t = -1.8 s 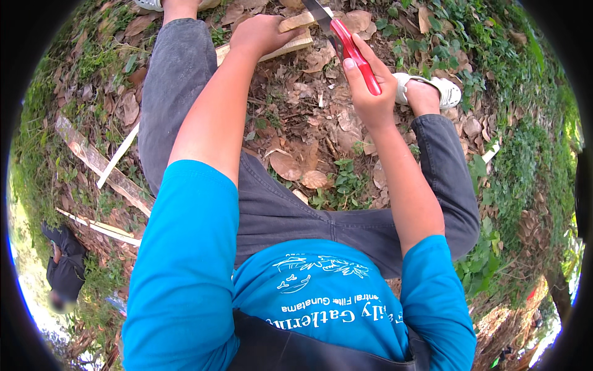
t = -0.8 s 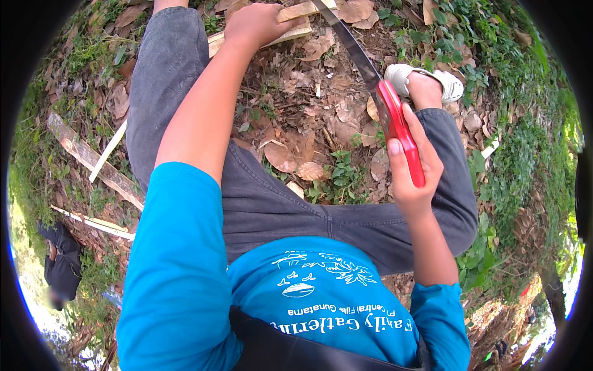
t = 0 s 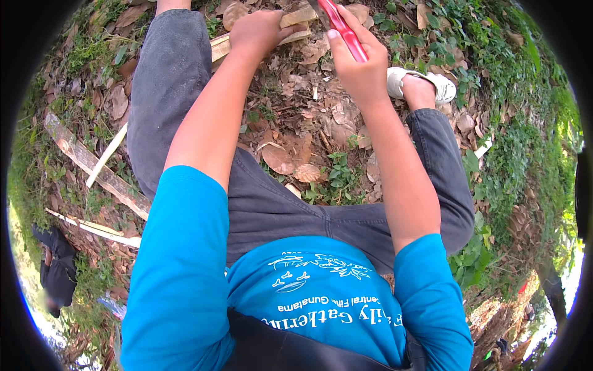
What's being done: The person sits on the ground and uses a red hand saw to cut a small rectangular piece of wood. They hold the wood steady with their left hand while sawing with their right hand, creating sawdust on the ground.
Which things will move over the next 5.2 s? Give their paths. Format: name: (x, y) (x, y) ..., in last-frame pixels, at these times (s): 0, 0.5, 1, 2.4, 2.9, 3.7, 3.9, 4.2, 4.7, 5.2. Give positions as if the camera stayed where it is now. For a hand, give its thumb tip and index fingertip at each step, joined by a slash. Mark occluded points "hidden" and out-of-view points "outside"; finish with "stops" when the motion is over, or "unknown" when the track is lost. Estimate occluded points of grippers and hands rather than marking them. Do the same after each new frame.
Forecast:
red-handled hand saw: (330, 11) (361, 61) (383, 91) (331, 23) (320, 13) (329, 23) (364, 77) outside (346, 65) (327, 35)
left hand: (303, 29)/(277, 22) (296, 26)/(274, 24) (291, 25)/(270, 23) (291, 32)/(269, 18) (288, 15)/(270, 5) (290, 22)/(272, 9) (285, 20)/(267, 10) (295, 29)/(279, 14) (284, 22)/(268, 14) (284, 13)/(266, 15)
right hand: (333, 44)/(341, 17) (372, 96)/(380, 65) (394, 135)/(404, 102) (341, 60)/(349, 36) (329, 52)/(337, 24) (344, 62)/(350, 33) (375, 125)/(385, 90) (318, 22)/outside (356, 107)/(365, 74) (335, 75)/(343, 47)

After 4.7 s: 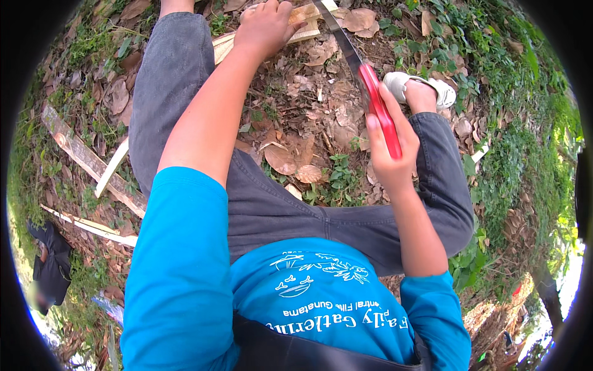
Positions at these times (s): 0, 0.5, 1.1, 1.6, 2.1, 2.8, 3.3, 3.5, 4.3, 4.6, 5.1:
red-handled hand saw: (362, 70) (345, 38) (335, 12) (352, 49) (380, 107) (386, 110) (343, 32) (383, 111) (377, 88) outside (369, 84)
left hand: (299, 22)/(283, 12) (300, 12)/(281, 12) (306, 18)/(288, 14) (305, 19)/(289, 14) (301, 16)/(281, 13) (299, 15)/(282, 12) (299, 12)/(281, 11) (296, 15)/(278, 13) (296, 16)/(279, 13) (304, 19)/(287, 16) (298, 8)/(277, 7)
right hand: (369, 111)/(380, 80) (349, 79)/(359, 52) (330, 19)/outside (363, 87)/(372, 60) (384, 151)/(396, 123) (393, 158)/(402, 132) (352, 69)/(359, 43) (385, 152)/(393, 127) (387, 133)/(394, 106) (327, 16)/outside (380, 134)/(388, 111)

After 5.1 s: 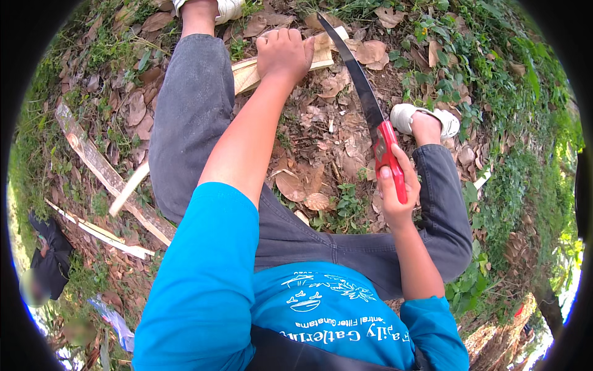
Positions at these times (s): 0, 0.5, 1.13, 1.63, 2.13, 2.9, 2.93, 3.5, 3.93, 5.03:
red-handled hand saw: (376, 119) (383, 128) (382, 134) (376, 113) (368, 99) (383, 118) (388, 121) (389, 144) (420, 128) (370, 83)
right hand: (385, 167)/(392, 144) (391, 182)/(395, 156) (377, 188)/(389, 159) (377, 173)/(389, 141) (374, 151)/(385, 121) (390, 183)/(401, 147) (395, 183)/(407, 149) (392, 202)/(407, 168) (417, 197)/(434, 163) (382, 127)/(387, 98)

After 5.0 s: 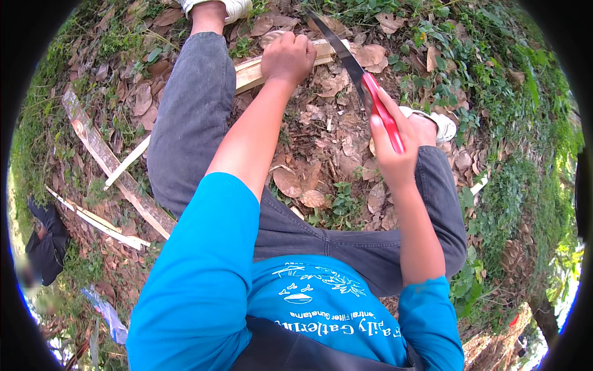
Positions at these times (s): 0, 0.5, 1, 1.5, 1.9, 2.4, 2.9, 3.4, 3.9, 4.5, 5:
red-handled hand saw: (362, 79) (353, 73) (352, 76) (354, 83) (355, 62) (351, 64) (353, 70) (365, 96) (364, 110) (345, 55) (339, 26)
left hand: (310, 43)/(300, 45) (308, 38)/(295, 38) (319, 56)/(297, 41) (320, 62)/(300, 42) (315, 72)/(302, 42) (316, 67)/(302, 45) (316, 68)/(301, 47) (314, 67)/(299, 46) (315, 59)/(299, 43) (315, 57)/(299, 42) (319, 63)/(305, 45)
right hand: (374, 120)/(379, 93) (360, 117)/(367, 88) (357, 120)/(366, 92) (356, 128)/(368, 99) (364, 95)/(375, 69) (360, 100)/(366, 77) (363, 110)/(368, 87) (379, 133)/(384, 108) (373, 158)/(380, 133) (353, 91)/(357, 70) (345, 43)/(347, 28)

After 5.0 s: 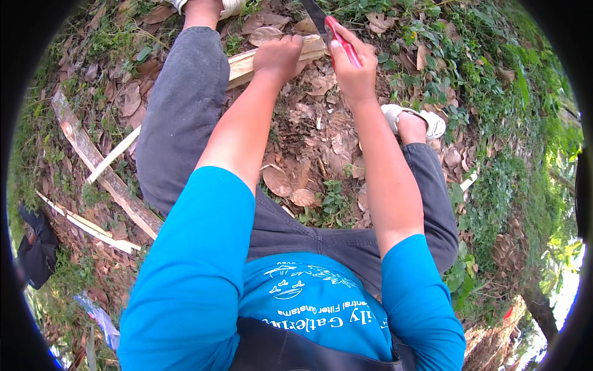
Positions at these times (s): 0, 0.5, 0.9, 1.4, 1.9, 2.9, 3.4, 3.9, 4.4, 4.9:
red-handled hand saw: (328, 25) (368, 133) (375, 106) (438, 106) (336, 51) (360, 116) (320, 27) (340, 59) (337, 65) (340, 70)
left hand: (307, 62)/(293, 45) (304, 60)/(288, 44) (300, 51)/(282, 38) (304, 59)/(288, 44) (305, 60)/(290, 45) (302, 58)/(285, 43) (304, 61)/(290, 45) (308, 57)/(293, 39) (305, 64)/(293, 41) (305, 67)/(300, 36)
right hand: (333, 42)/(336, 27) (375, 182)/(381, 159) (396, 152)/(398, 126) (464, 158)/(468, 120) (347, 79)/(349, 61) (368, 166)/(373, 144) (320, 52)/(323, 36) (344, 93)/(348, 72) (339, 105)/(347, 79) (335, 104)/(345, 74)

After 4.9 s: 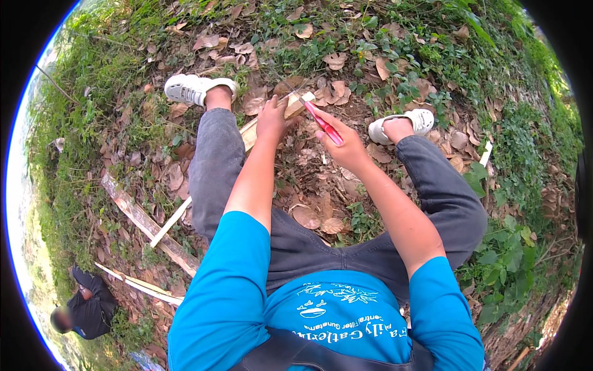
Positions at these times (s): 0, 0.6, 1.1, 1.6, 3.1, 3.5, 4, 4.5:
red-handled hand saw: (311, 109) (352, 153) (379, 200) (363, 200) (349, 207) (333, 181) (358, 200) (364, 214)
long thin wooden strip: (249, 133) (260, 170) (267, 181) (269, 184) (276, 179) (277, 181) stops
left hand: (299, 118)/(287, 97) (311, 152)/(302, 139) (318, 165)/(308, 152) (315, 173)/(306, 159) (324, 164)/(321, 155) stops
right hand: (318, 135)/(316, 110) (355, 181)/(354, 158) (384, 231)/(385, 212) (379, 228)/(376, 205) (353, 241)/(353, 220) (342, 207)/(345, 183) (374, 225)/(372, 200) (376, 244)/(377, 218)

